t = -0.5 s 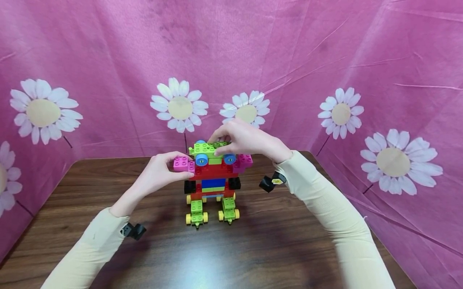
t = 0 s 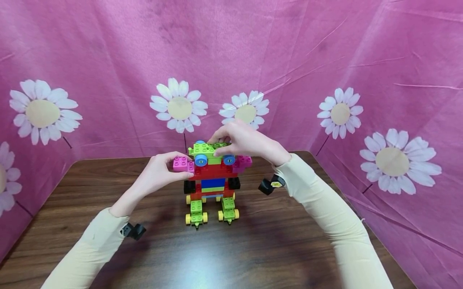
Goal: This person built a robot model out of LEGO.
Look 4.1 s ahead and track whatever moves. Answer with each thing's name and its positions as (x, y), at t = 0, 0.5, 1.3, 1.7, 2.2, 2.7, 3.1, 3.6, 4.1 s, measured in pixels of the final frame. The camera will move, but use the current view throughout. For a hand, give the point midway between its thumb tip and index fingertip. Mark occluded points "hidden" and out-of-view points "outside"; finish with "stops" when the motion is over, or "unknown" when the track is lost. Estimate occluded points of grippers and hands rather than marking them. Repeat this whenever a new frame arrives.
right hand: (214, 151) (214, 153) (214, 153) (219, 151) (217, 153) (218, 152) (233, 149) (252, 155) (251, 161)

